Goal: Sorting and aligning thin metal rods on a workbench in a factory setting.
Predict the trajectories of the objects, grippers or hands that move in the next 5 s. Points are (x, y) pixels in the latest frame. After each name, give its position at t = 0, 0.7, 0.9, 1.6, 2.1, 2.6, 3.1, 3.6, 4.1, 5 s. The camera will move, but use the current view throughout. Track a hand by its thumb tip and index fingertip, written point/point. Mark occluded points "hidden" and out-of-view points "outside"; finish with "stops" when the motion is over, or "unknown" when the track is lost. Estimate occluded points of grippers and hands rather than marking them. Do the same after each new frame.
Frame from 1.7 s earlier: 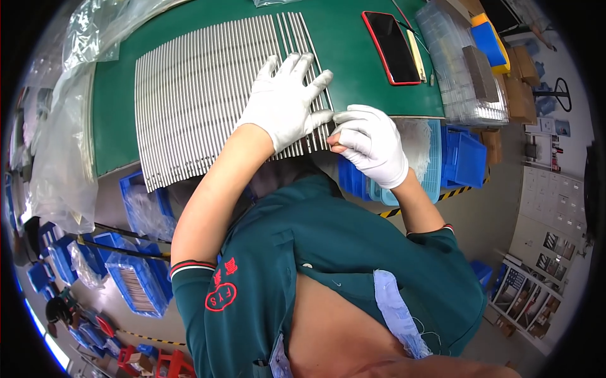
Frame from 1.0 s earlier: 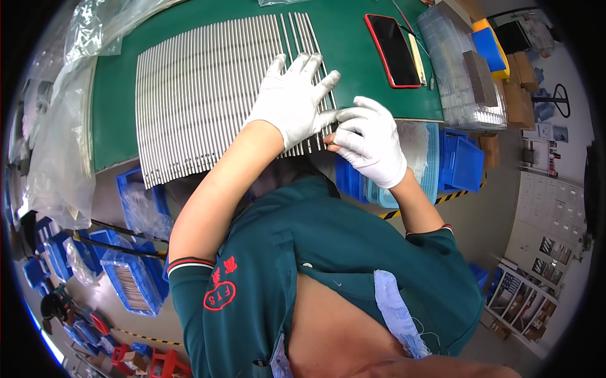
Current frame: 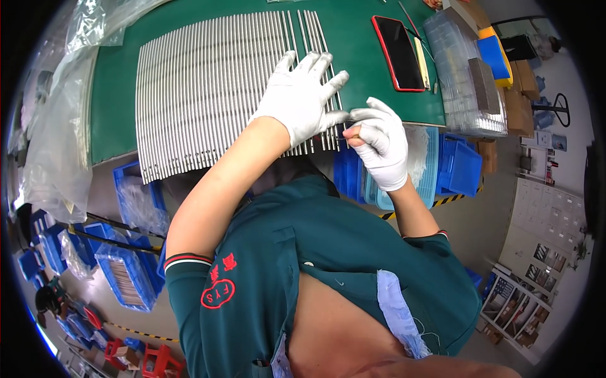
small metal pin tool: (348, 137) (342, 139) (332, 139) (340, 142) (320, 140) (312, 148) stops
left hand: (345, 111)/(341, 72) (341, 111)/(341, 72) (340, 110)/(342, 72) (342, 112)/(341, 71) (315, 99)/(307, 57) (318, 99)/(312, 56) (321, 100)/(315, 55) (319, 99)/(316, 55) (322, 99)/(316, 55) (325, 101)/(318, 56)
right hand: (341, 144)/(348, 136) (335, 147)/(340, 137) (333, 143)/(338, 137) (340, 148)/(345, 139) (322, 145)/(326, 138) (318, 153)/(321, 142) (317, 145)/(322, 139) (312, 155)/(313, 141) (314, 147)/(318, 139) (313, 151)/(315, 142)

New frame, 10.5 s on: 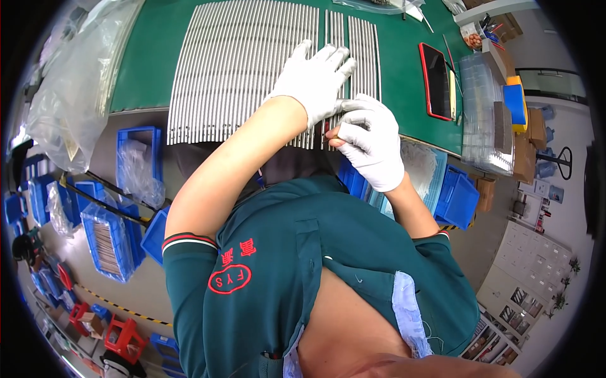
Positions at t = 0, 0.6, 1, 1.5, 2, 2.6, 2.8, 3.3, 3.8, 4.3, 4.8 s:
small metal pin tool: (331, 138) (324, 143) (347, 139) (320, 136) (322, 142) (321, 138) (320, 139) (322, 140) (323, 142) (318, 138) (319, 136)
left hand: (348, 98)/(351, 58) (343, 95)/(350, 59) (350, 100)/(352, 58) (319, 100)/(318, 54) stops
right hand: (331, 146)/(339, 136) (327, 150)/(334, 139) (340, 146)/(346, 135) (324, 140)/(330, 133) (330, 147)/(333, 139) (327, 143)/(333, 134) (324, 143)/(330, 135) (325, 145)/(332, 137) (325, 148)/(332, 138) (321, 144)/(327, 134) (323, 142)/(328, 132)

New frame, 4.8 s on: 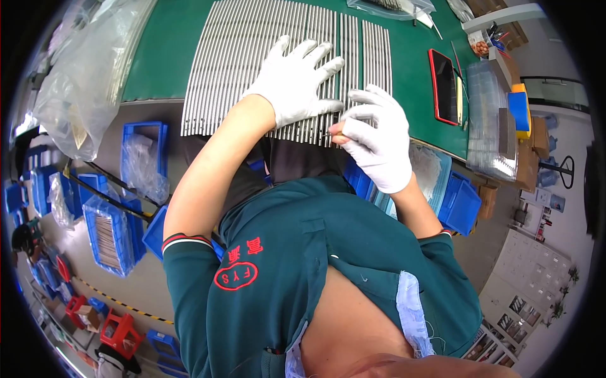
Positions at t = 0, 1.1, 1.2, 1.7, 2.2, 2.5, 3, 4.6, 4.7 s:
small metal pin tool: (332, 134) (323, 138) (318, 139) (320, 138) (333, 138) (342, 138) (343, 140) (316, 129) (317, 129)
left hand: (335, 100)/(337, 56) (333, 99)/(337, 55) (333, 99)/(337, 55) (334, 99)/(336, 56) (348, 104)/(350, 62) (361, 105)/(366, 66) (321, 88)/(329, 50) (320, 92)/(325, 57) (321, 92)/(326, 57)
right hand: (336, 140)/(342, 131) (325, 144)/(330, 135) (324, 145)/(327, 136) (325, 144)/(330, 135) (336, 141)/(340, 134) (344, 140)/(349, 134) (347, 146)/(353, 138) (325, 136)/(328, 126) (325, 136)/(328, 126)

